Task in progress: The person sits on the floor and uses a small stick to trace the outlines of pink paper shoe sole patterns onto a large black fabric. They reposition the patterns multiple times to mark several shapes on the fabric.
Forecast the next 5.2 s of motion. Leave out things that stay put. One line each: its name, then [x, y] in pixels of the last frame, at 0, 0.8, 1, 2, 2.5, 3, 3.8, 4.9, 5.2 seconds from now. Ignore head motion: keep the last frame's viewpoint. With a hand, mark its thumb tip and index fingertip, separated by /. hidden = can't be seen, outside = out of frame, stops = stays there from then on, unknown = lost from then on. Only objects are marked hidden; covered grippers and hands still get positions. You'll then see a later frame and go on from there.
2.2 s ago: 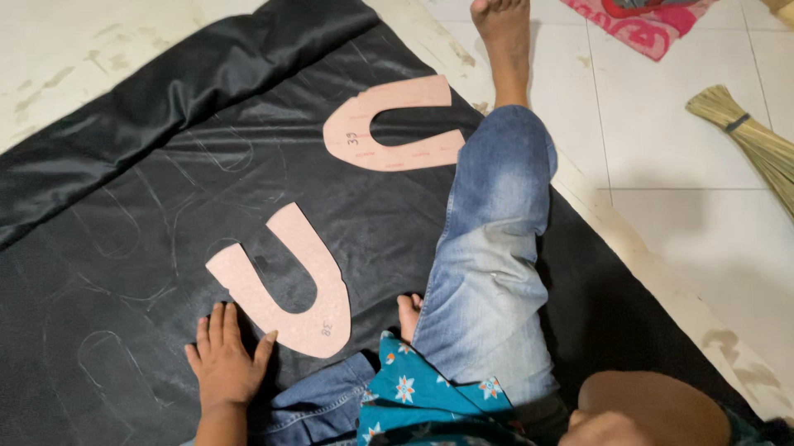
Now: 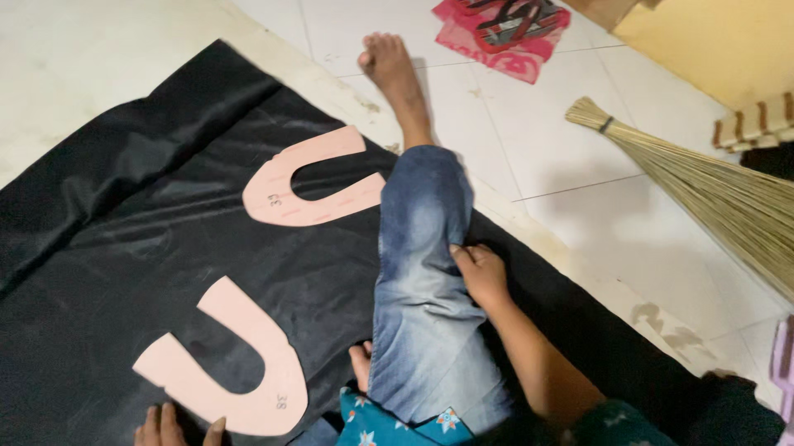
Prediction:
small thin yellowish marking stick: hidden [313, 285] [294, 297] [288, 309] stops
left hand: [223, 409]/[169, 389] [228, 416]/[168, 392] [238, 426]/[170, 392] [223, 414]/[177, 388] [222, 422]/[167, 383] [242, 438]/[171, 381] [238, 433]/[165, 383] [224, 406]/[171, 379] [221, 406]/[169, 380]
right hand: [456, 250]/[457, 257] [308, 291]/[309, 283] [289, 301]/[287, 289] [284, 324]/[271, 307] [283, 326]/[261, 305] [291, 328]/[268, 309] [297, 338]/[272, 318] stops

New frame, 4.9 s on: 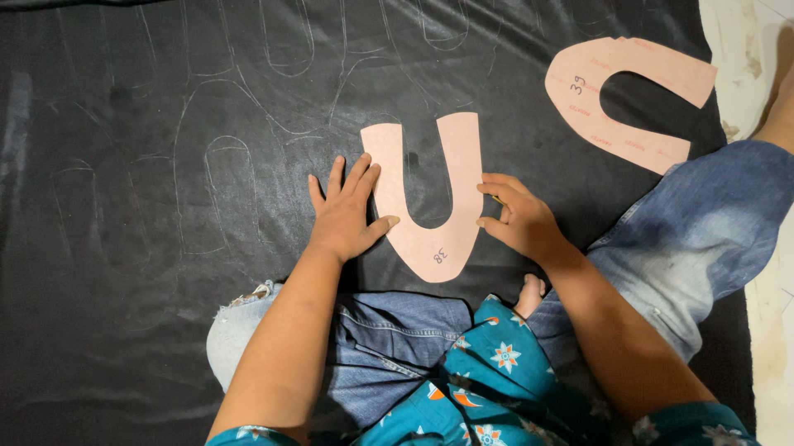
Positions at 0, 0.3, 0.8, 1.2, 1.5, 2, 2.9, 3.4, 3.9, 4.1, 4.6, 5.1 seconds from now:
small thin yellowish marking stick: [496, 198] [498, 198] [499, 198] [488, 177] [489, 178] [493, 181] [493, 184] [494, 185] [496, 179] [496, 180] [494, 179] hidden
left hand: [395, 224]/[374, 167] [396, 222]/[375, 168] [394, 225]/[377, 170] [393, 226]/[376, 169] [393, 229]/[376, 170] [386, 222]/[374, 171] [374, 182]/[364, 145] [379, 167]/[364, 126] [380, 166]/[365, 127] [382, 169]/[367, 130] [382, 200]/[370, 156] [387, 240]/[375, 171]
right hand: [482, 225]/[481, 193] [483, 223]/[482, 191] [481, 218]/[484, 186] [472, 190]/[479, 155] [474, 195]/[478, 157] [486, 213]/[475, 166] [484, 213]/[474, 166] [482, 213]/[484, 170] stops

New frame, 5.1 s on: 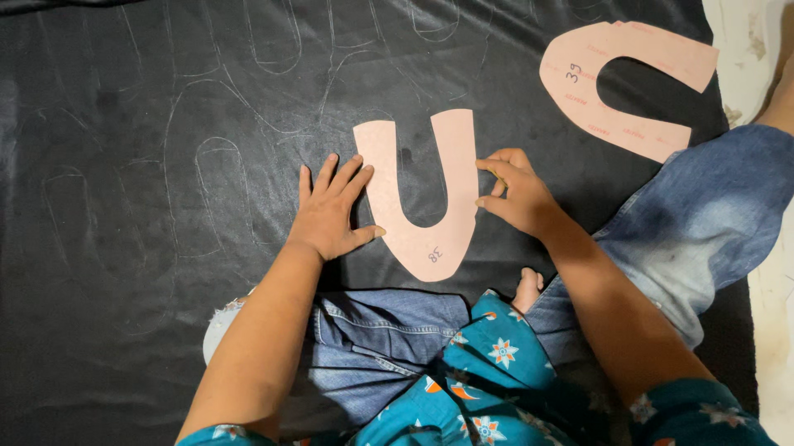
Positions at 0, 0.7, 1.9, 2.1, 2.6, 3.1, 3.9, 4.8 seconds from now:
left hand: [382, 237]/[368, 167] [382, 237]/[366, 166] [378, 193]/[375, 131] [378, 193]/[375, 130] [378, 186]/[377, 152] [386, 237]/[372, 159] [388, 252]/[372, 160] [387, 242]/[382, 161]

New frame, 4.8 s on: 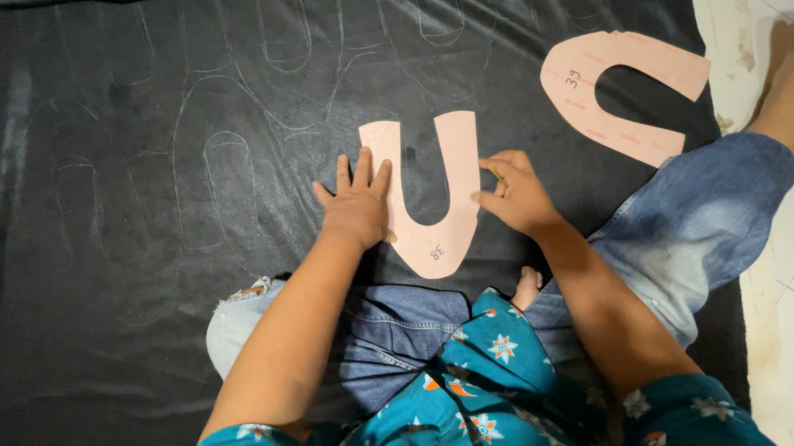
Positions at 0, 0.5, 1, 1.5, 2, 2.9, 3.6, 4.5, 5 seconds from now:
pink U-shaped paper pattern marked 38: [431, 237] [396, 243] stops
small thin yellowish marking stick: hidden [391, 157] [374, 196] [372, 188] [368, 160] [363, 129] [365, 118] [404, 118] [404, 119]
left hand: [390, 240]/[387, 161] [426, 237]/[410, 188] [425, 232]/[419, 194] [425, 227]/[421, 201] [425, 223]/[416, 196] [409, 205]/[396, 166] [398, 205]/[391, 148] [396, 209]/[389, 145] [384, 198]/[390, 146]
right hand: [477, 196]/[481, 165] [388, 158]/[386, 161] [373, 200]/[375, 201] [372, 189]/[375, 195] [367, 163]/[370, 169] [358, 128]/[361, 132] [362, 116]/[364, 119] [403, 114]/[403, 115] [403, 115]/[403, 116]

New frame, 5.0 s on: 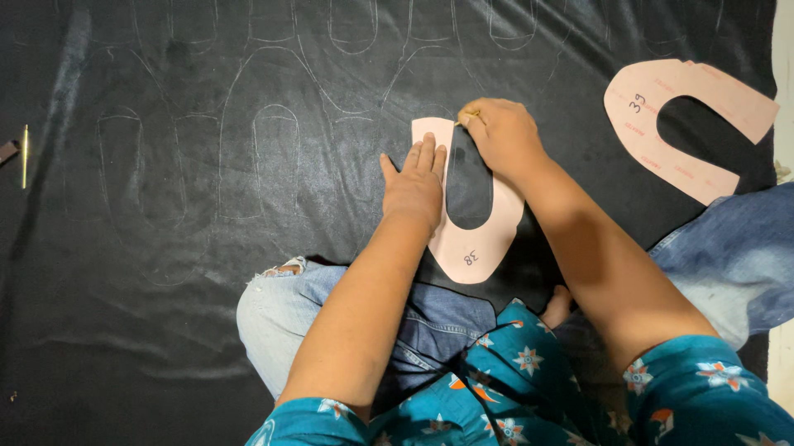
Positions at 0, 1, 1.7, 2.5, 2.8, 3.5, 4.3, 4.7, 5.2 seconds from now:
small thin yellowish marking stick: [464, 119] [455, 184] [457, 196] [469, 228] [470, 229] [461, 221] [489, 222] [470, 225] [496, 205]
left hand: [426, 195]/[441, 144] [431, 229]/[442, 145] [437, 227]/[442, 146] [440, 228]/[442, 146] stops
right hand: [464, 115]/[462, 116] [463, 193]/[456, 187] [469, 205]/[462, 195] [478, 232]/[472, 229] [480, 234]/[475, 231] [471, 227]/[463, 225] [492, 223]/[490, 222] [476, 226]/[471, 224] [500, 209]/[497, 208]

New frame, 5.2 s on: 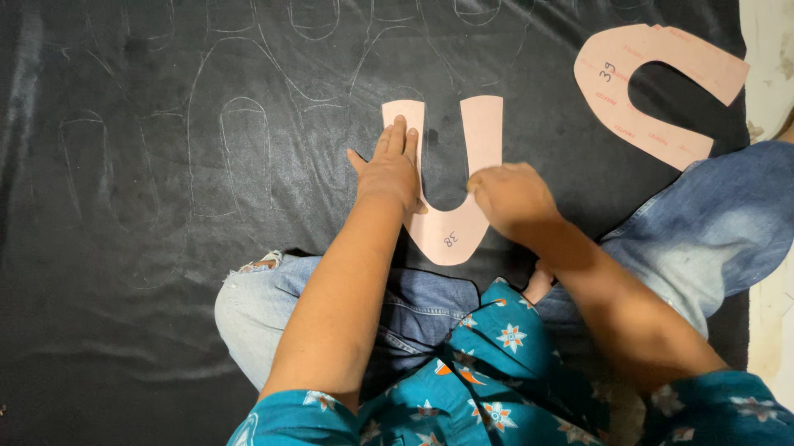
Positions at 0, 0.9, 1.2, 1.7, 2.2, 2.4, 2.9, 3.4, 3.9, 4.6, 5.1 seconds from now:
small thin yellowish marking stick: [471, 185] [472, 135] [470, 115] [469, 97] [474, 99] [492, 100] [508, 95] [511, 98] [509, 141] [509, 155] [509, 172]
left hand: [422, 215]/[413, 129] [432, 187]/[465, 149] [434, 187]/[470, 148] [437, 202]/[472, 146] [430, 196]/[470, 138] [433, 195]/[471, 142] [437, 195]/[473, 131] [435, 197]/[474, 134] [433, 195]/[474, 135] [426, 193]/[473, 144] [439, 218]/[468, 170]
right hand: [476, 188]/[473, 188] [476, 126]/[473, 129] [471, 110]/[470, 113] [471, 93]/[469, 93] [478, 98]/[474, 96] [493, 102]/[489, 102] [509, 92]/[507, 93] [516, 98]/[511, 99] [514, 134]/[510, 138] [512, 159]/[510, 158] [514, 172]/[512, 169]

